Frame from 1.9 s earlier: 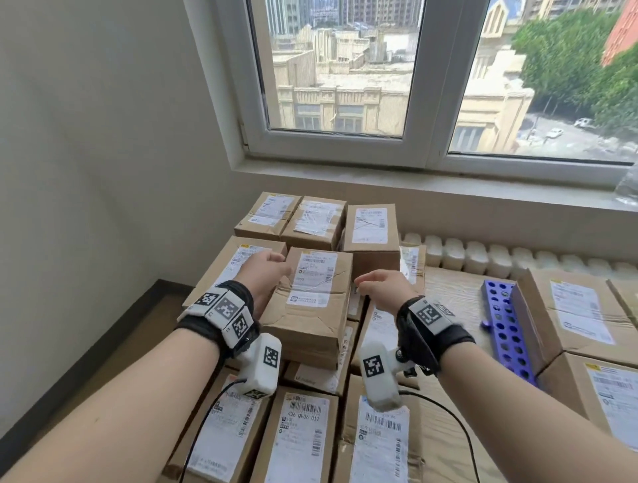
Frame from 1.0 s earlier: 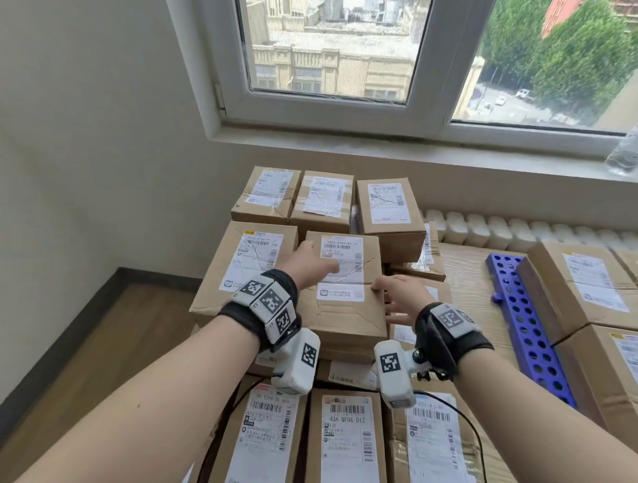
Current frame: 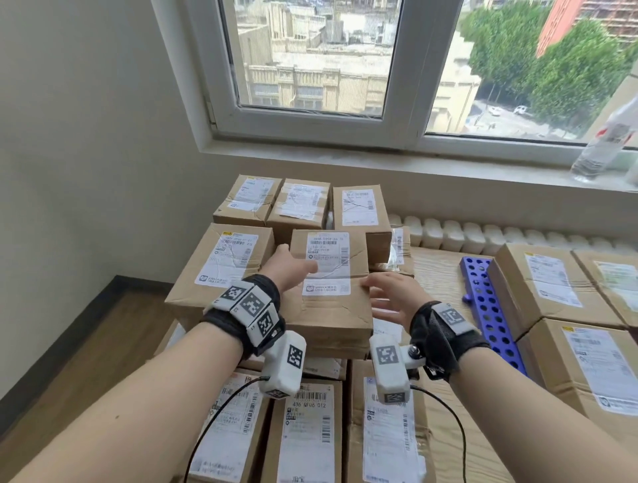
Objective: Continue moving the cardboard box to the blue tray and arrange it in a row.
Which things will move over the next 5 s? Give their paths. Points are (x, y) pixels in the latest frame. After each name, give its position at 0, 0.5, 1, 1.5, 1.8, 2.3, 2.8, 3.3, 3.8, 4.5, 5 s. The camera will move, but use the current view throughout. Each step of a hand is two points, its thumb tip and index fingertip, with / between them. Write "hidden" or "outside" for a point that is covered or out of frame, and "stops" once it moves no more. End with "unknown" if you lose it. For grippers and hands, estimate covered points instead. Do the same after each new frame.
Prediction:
cardboard box with white label: (327, 285) (357, 292) (379, 320) (509, 379) outside outside outside outside outside outside outside
left hand: (313, 265)/(283, 245) (346, 276)/(310, 265) (362, 318)/(322, 293) (485, 380)/(443, 341) outside/(586, 340) outside outside outside (604, 362)/(548, 345) (605, 364)/(554, 350) outside/(603, 312)
right hand: (361, 284)/(358, 280) (401, 291)/(396, 284) (434, 318)/(421, 306) (595, 405)/(586, 383) outside outside outside outside outside outside outside

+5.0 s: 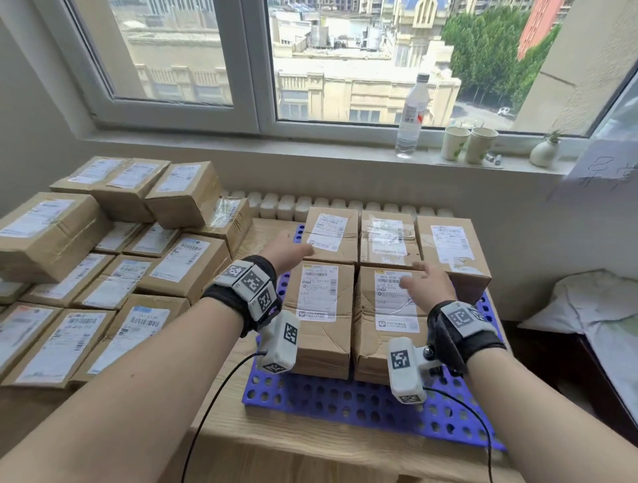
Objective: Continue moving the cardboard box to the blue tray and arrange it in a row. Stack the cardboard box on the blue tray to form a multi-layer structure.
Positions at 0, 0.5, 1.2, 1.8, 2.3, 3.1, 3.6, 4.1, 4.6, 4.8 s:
cardboard box with white label: (48, 234) (48, 234) (48, 234) (48, 234) (87, 243) (98, 249) (85, 247) (121, 253) (229, 285) (272, 293)
left hand: (310, 250)/(295, 242) (232, 264)/(211, 242) (29, 255)/(33, 237) outside (5, 201)/(6, 195) (20, 214)/(32, 218) outside/(4, 216) (17, 207)/(34, 224) (150, 250)/(155, 256) (209, 257)/(208, 264)
right hand: (400, 279)/(410, 263) (284, 275)/(279, 266) (100, 252)/(98, 258) (52, 223)/(51, 224) (59, 214)/(82, 211) (59, 225)/(64, 229) (36, 226)/(47, 230) (68, 240)/(82, 240) (196, 291)/(210, 286) (250, 298)/(265, 292)

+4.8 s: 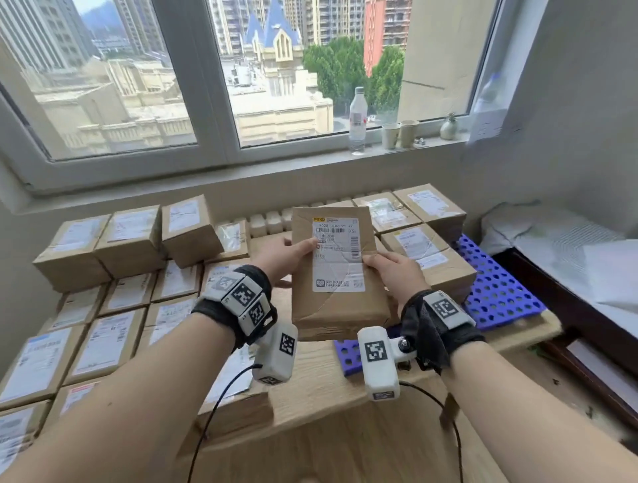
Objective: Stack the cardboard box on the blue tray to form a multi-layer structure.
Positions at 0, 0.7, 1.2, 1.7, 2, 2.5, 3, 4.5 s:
cardboard box with white label: (337, 271) (425, 202) (484, 201) (493, 243) (488, 250) (476, 255) (469, 251) (457, 239)
left hand: (317, 237)/(307, 248) (405, 170)/(395, 185) (465, 177)/(454, 191) (483, 220)/(466, 230) (475, 231)/(464, 235) (433, 222)/(425, 224) (372, 217)/(355, 214) (346, 236)/(326, 241)
right hand: (361, 256)/(360, 254) (446, 190)/(446, 190) (502, 190)/(502, 189) (508, 238)/(502, 234) (503, 249)/(493, 243) (495, 246)/(489, 242) (482, 235)/(480, 241) (442, 220)/(444, 214)

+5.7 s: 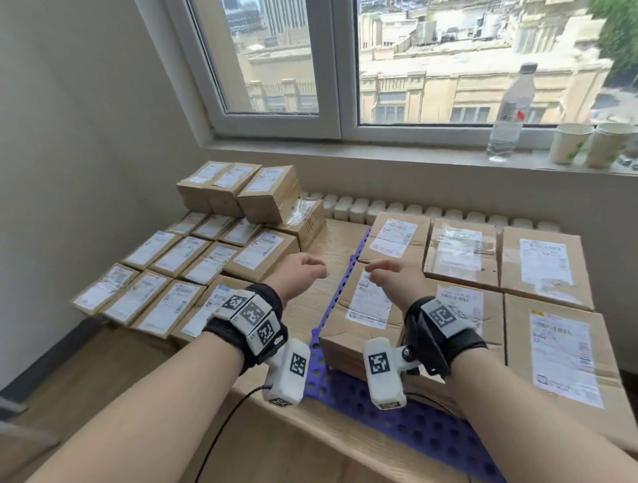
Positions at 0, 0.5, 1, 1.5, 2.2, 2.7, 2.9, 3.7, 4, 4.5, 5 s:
small cardboard box with white label: (269, 191) (269, 191) (269, 191) (269, 191) (269, 191) (274, 191) (273, 182) (270, 193) (257, 197) (287, 210) (445, 210)
left hand: (325, 270)/(328, 265) (237, 237)/(244, 237) (202, 202)/(210, 204) (202, 133)/(207, 136) (258, 159)/(257, 158) (265, 171)/(260, 176) (263, 166)/(264, 170) (254, 177)/(256, 175) (239, 179)/(240, 175) (272, 195)/(279, 188) (421, 192)/(418, 190)
right hand: (372, 275)/(363, 269) (285, 246)/(276, 243) (265, 216)/(254, 212) (266, 166)/(256, 162) (279, 179)/(275, 175) (272, 186)/(279, 183) (273, 182)/(273, 177) (283, 197)/(294, 185) (272, 201)/(284, 188) (310, 213)/(321, 196) (474, 216)/(483, 197)

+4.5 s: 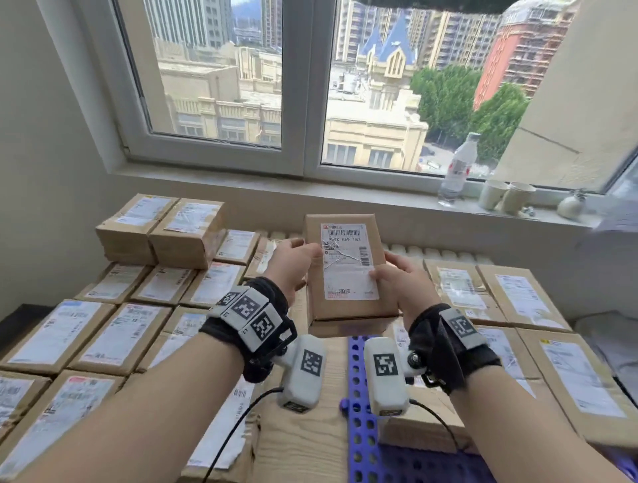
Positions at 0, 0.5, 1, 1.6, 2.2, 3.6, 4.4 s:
small cardboard box with white label: (348, 273) (472, 266) (526, 277) (516, 283) (511, 284) (518, 276) (518, 276)
left hand: (319, 253)/(314, 243) (466, 246)/(446, 241) (532, 254)/(513, 251) (517, 265)/(501, 256) (516, 271)/(498, 259) (269, 251)/(251, 231) (148, 234)/(145, 214)
right hand: (375, 275)/(374, 252) (517, 268)/(511, 249) (571, 277)/(564, 259) (568, 280)/(568, 267) (569, 283)/(572, 268) (295, 261)/(290, 244) (198, 227)/(196, 221)

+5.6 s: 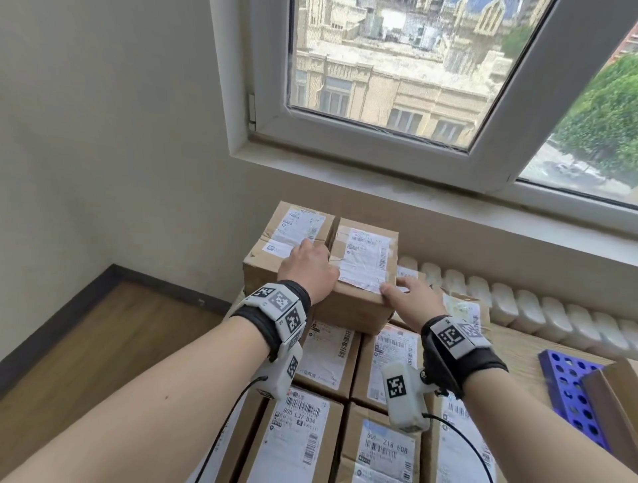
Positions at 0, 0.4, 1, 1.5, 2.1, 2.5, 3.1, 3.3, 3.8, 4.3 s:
small cardboard box with wrinkled label: (363, 271) (371, 277) (461, 306) (605, 414) outside outside outside outside outside outside
left hand: (333, 261)/(325, 254) (337, 260)/(333, 255) (433, 297)/(413, 284) (584, 417)/(547, 389) outside outside outside outside outside outside
right hand: (381, 283)/(392, 279) (381, 291)/(394, 302) (481, 345)/(475, 321) outside/(615, 418) outside outside outside outside outside outside

